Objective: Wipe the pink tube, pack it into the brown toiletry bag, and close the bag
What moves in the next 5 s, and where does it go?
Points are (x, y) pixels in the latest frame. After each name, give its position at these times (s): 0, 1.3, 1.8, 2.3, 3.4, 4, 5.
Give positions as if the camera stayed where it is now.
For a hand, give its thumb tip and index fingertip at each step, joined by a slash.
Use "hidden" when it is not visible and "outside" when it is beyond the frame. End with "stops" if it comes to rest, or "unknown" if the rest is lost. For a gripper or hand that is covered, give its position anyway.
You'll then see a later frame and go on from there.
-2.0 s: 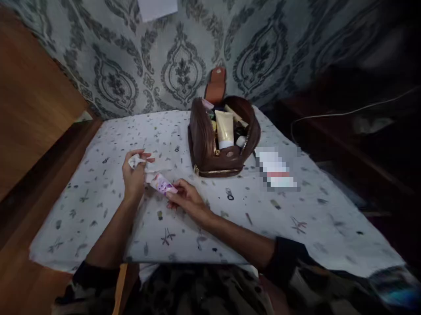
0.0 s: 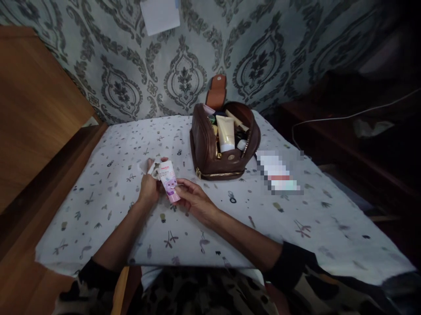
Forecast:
pink tube: (169, 181) (176, 182) (179, 176) (179, 174) (183, 170) (183, 170) (174, 179)
white wipe: (155, 170) hidden (164, 170) (167, 188) (172, 179) (162, 184) (158, 172)
right hand: (175, 188)/(172, 183) (176, 187)/(181, 184) (178, 184)/(183, 182) (180, 181)/(183, 180) (182, 177)/(186, 176) (182, 177)/(187, 175) (174, 187)/(177, 185)

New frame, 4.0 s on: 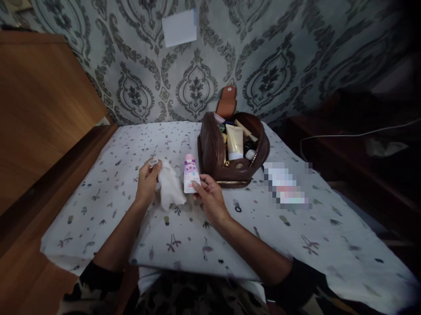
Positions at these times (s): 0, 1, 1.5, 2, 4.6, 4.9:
pink tube: (191, 174) (181, 182) (175, 190) (176, 190) (231, 148) (233, 141)
white wipe: (169, 186) (166, 174) (169, 181) stops
left hand: (162, 160)/(159, 168) (173, 166)/(170, 174) (165, 164)/(175, 177) (161, 161)/(169, 160) (171, 165)/(169, 172) (172, 168)/(169, 170)
right hand: (190, 181)/(194, 179) (182, 189)/(184, 188) (173, 203)/(174, 193) (177, 195)/(175, 201) (229, 153)/(227, 144) (234, 147)/(231, 148)

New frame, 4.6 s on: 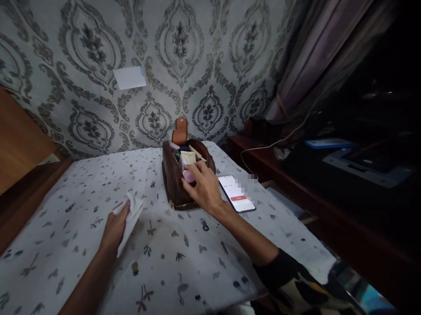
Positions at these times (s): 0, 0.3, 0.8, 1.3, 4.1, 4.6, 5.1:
brown toiletry bag: (184, 178) (184, 178) (184, 178) (184, 178) (192, 177) stops
right hand: (186, 177)/(182, 169) (188, 172)/(186, 172) (184, 182)/(180, 167) (182, 179)/(184, 176) (183, 162)/(183, 151) (182, 162)/(182, 151) unknown

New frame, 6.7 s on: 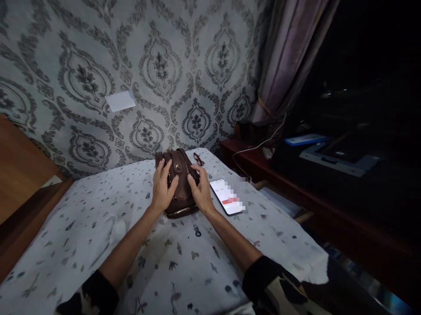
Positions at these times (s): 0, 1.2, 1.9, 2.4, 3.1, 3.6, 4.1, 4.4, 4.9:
left hand: (175, 176)/(171, 161) (164, 167)/(165, 158) (161, 147)/(158, 160) unknown
right hand: (189, 175)/(190, 168) (165, 187)/(177, 166) (164, 190)/(177, 166) (164, 191)/(177, 167) (165, 190)/(178, 167) (165, 191)/(177, 167) (163, 193)/(177, 167) stops

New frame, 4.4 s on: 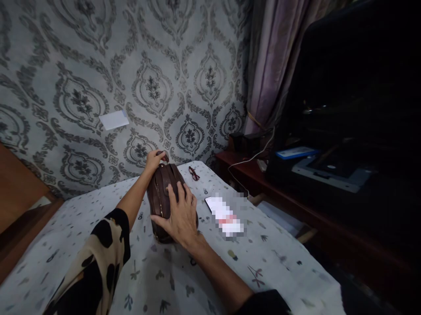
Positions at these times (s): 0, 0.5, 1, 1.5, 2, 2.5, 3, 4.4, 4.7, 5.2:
left hand: (165, 152)/(165, 156) (164, 155)/(163, 159) (156, 158)/(155, 157) (157, 159)/(157, 162) (171, 158)/(168, 162) (167, 162)/(168, 162) (153, 167)/(152, 170) (174, 164)/(170, 169) (164, 170)/(161, 169) (153, 173)/(153, 176)
right hand: (151, 215)/(168, 185) (152, 214)/(169, 185) (155, 212)/(163, 190) (154, 213)/(163, 192) (154, 215)/(163, 192) (155, 215)/(164, 192) (156, 215)/(162, 195) (164, 215)/(169, 195) (165, 216)/(166, 196) (164, 217)/(163, 199)

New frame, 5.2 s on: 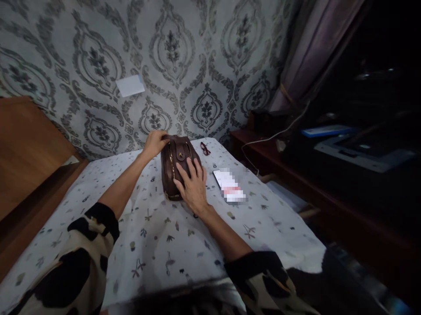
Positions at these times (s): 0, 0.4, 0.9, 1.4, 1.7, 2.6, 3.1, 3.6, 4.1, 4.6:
left hand: (168, 140)/(167, 143) (171, 142)/(168, 144) (187, 138)/(183, 142) (189, 140)/(185, 144) (185, 142)/(183, 138) (170, 143)/(167, 148) (185, 144)/(183, 139) (188, 140)/(184, 144) (187, 142)/(184, 144) (170, 146)/(168, 149)
right hand: (176, 178)/(176, 163) (175, 179)/(176, 163) (176, 178)/(185, 161) (176, 177)/(185, 161) (175, 179)/(180, 162) (176, 180)/(172, 167) (178, 177)/(184, 162) (177, 177)/(183, 164) (178, 177)/(183, 164) (177, 181)/(173, 168)

